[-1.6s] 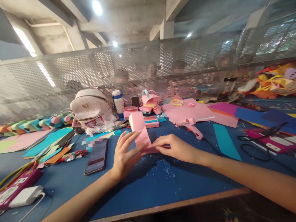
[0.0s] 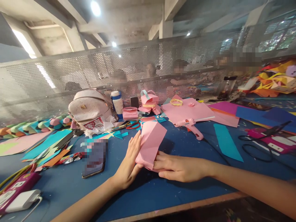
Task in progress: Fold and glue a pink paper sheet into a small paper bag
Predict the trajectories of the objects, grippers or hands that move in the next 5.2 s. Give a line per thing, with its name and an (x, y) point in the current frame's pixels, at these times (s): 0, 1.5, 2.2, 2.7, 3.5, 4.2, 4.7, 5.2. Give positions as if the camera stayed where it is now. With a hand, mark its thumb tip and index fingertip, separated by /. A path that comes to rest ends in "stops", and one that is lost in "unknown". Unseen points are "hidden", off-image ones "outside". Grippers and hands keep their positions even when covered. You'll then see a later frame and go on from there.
left hand: (143, 164)/(141, 138) (140, 157)/(140, 151) (139, 160)/(143, 157) (148, 168)/(136, 137) (144, 159)/(143, 143) (129, 152)/(128, 137) (125, 148)/(121, 132) (142, 157)/(140, 139)
right hand: (161, 175)/(140, 171) (153, 171)/(138, 160) (156, 171)/(140, 164) (159, 166)/(142, 159) (158, 156)/(151, 157) (160, 146)/(160, 143) (159, 145)/(159, 143) (159, 145)/(159, 145)

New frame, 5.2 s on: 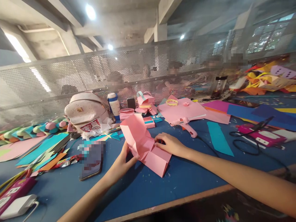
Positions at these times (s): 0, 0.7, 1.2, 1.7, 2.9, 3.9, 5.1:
left hand: (138, 155)/(136, 139) (135, 151)/(132, 137) (137, 174)/(145, 168) (141, 176)/(145, 163) (146, 183)/(141, 162) (141, 182)/(139, 159) (136, 176)/(137, 159)
right hand: (155, 144)/(155, 144) (154, 168)/(144, 160) (152, 168)/(144, 162) (152, 168)/(145, 161) (148, 172)/(144, 162) (137, 155)/(145, 155) (140, 163)/(140, 158)

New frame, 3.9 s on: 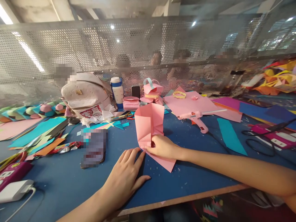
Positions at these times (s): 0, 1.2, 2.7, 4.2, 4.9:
folded pink paper sheet: (151, 131) (151, 131) (149, 131) (153, 134) (158, 135)
left hand: (150, 176)/(147, 152) (144, 169)/(145, 151) (139, 165)/(144, 151) (146, 154)/(145, 156) (158, 165)/(144, 121)
right hand: (144, 147)/(153, 148) (148, 156)/(147, 151) (153, 157)/(150, 158) (151, 164)/(146, 153) (164, 163)/(157, 163)

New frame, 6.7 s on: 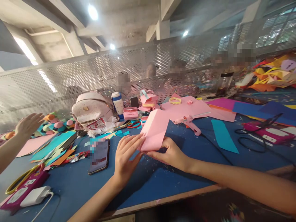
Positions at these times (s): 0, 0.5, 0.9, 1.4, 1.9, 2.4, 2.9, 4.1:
folded pink paper sheet: (154, 133) (154, 130) (162, 142) (160, 153) (135, 153) (149, 159) (145, 160) (145, 158)
left hand: (143, 150)/(145, 140) (142, 139)/(139, 138) (144, 144)/(140, 130) (133, 139)/(133, 129) (130, 131)/(133, 126) (139, 136)/(145, 134) (140, 138)/(146, 138) (135, 134)/(135, 140)
right hand: (147, 154)/(142, 149) (144, 139)/(142, 137) (147, 141)/(143, 134) unknown

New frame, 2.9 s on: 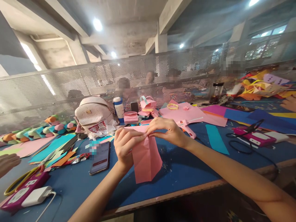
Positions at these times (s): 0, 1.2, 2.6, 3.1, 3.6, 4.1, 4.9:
folded pink paper sheet: (147, 156) (146, 155) (152, 141) (154, 133) (142, 133) (150, 130) (155, 131)
left hand: (142, 137)/(147, 137) (138, 134)/(138, 139) (154, 135)/(157, 143) (158, 136)/(153, 135) (155, 122)/(160, 126) (143, 136)/(144, 130) (143, 143)/(146, 138)
right hand: (149, 136)/(146, 135) (146, 135)/(143, 134) (152, 134)/(135, 113) unknown

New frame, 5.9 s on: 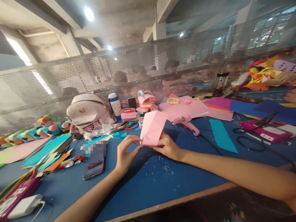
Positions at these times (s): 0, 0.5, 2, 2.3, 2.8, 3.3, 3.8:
folded pink paper sheet: (152, 129) (142, 135) (145, 134) (145, 134) (146, 135) (146, 134) (152, 137)
left hand: (143, 145)/(142, 142) (144, 154)/(144, 153) (145, 154)/(146, 155) (145, 154)/(145, 156) (148, 153)/(146, 155) (147, 153)/(144, 153) (146, 150)/(144, 153)
right hand: (150, 146)/(146, 146) (157, 157)/(155, 154) (150, 153)/(150, 151) (150, 153)/(151, 151) (150, 155)/(150, 151) (152, 151)/(152, 152) (152, 159)/(146, 149)

